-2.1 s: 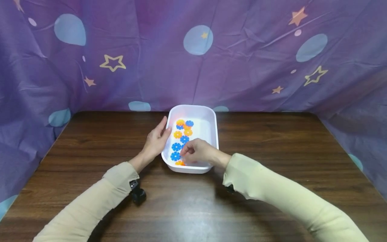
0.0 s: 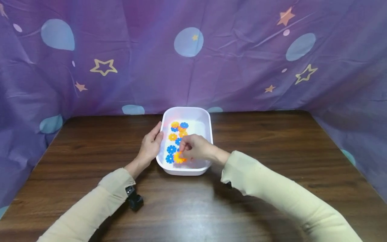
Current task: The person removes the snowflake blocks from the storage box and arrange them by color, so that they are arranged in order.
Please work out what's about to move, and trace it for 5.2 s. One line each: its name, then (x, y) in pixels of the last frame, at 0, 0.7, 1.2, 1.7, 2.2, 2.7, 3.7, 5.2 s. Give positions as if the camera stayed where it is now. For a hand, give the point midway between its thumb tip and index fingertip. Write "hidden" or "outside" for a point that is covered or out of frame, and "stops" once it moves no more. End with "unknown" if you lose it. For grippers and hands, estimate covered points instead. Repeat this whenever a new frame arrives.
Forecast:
orange snowflake block: (180, 157) (232, 132) (233, 137) stops
right hand: (189, 153) (239, 131) (240, 136) (240, 137) (233, 129) (197, 147) (194, 155) (190, 157)

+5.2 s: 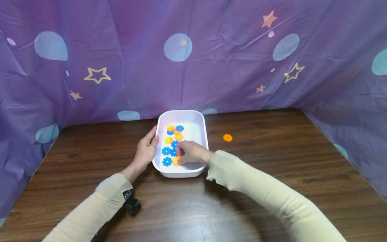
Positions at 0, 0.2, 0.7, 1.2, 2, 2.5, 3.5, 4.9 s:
orange snowflake block: (177, 161) (177, 162) (174, 147) (221, 126) (239, 137) (240, 137) hidden (239, 138)
right hand: (186, 159) (185, 159) (184, 144) (228, 125) (247, 136) (247, 137) (208, 121) (183, 127)

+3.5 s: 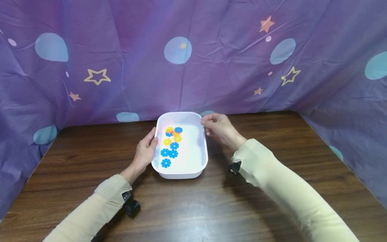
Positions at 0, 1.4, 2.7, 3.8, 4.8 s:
orange snowflake block: (178, 138) (178, 138) (178, 139) (173, 133) (248, 131)
right hand: (207, 122) (182, 128) (185, 139) (180, 131) (252, 130)

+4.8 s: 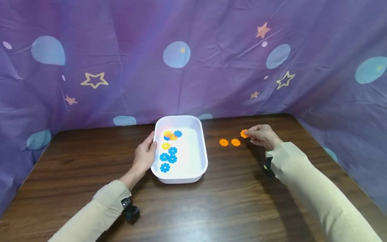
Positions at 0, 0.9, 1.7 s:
orange snowflake block: (245, 134) (248, 141) (247, 142)
right hand: (249, 132) (253, 142) (228, 117)

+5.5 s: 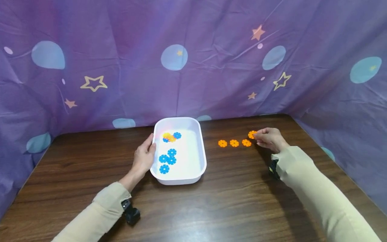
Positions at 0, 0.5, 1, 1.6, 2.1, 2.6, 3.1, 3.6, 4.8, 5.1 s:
orange snowflake block: (253, 134) (258, 140) stops
right hand: (258, 135) (263, 141) (264, 142) (259, 135) (215, 112) (179, 125) (179, 137) stops

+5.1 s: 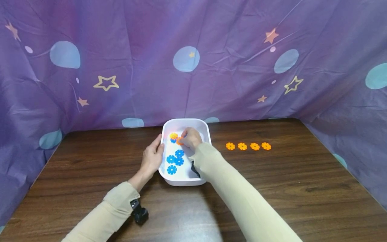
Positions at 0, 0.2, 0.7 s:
orange snowflake block: (180, 141) (180, 141) (178, 130)
right hand: (187, 140) (186, 140) (185, 129)

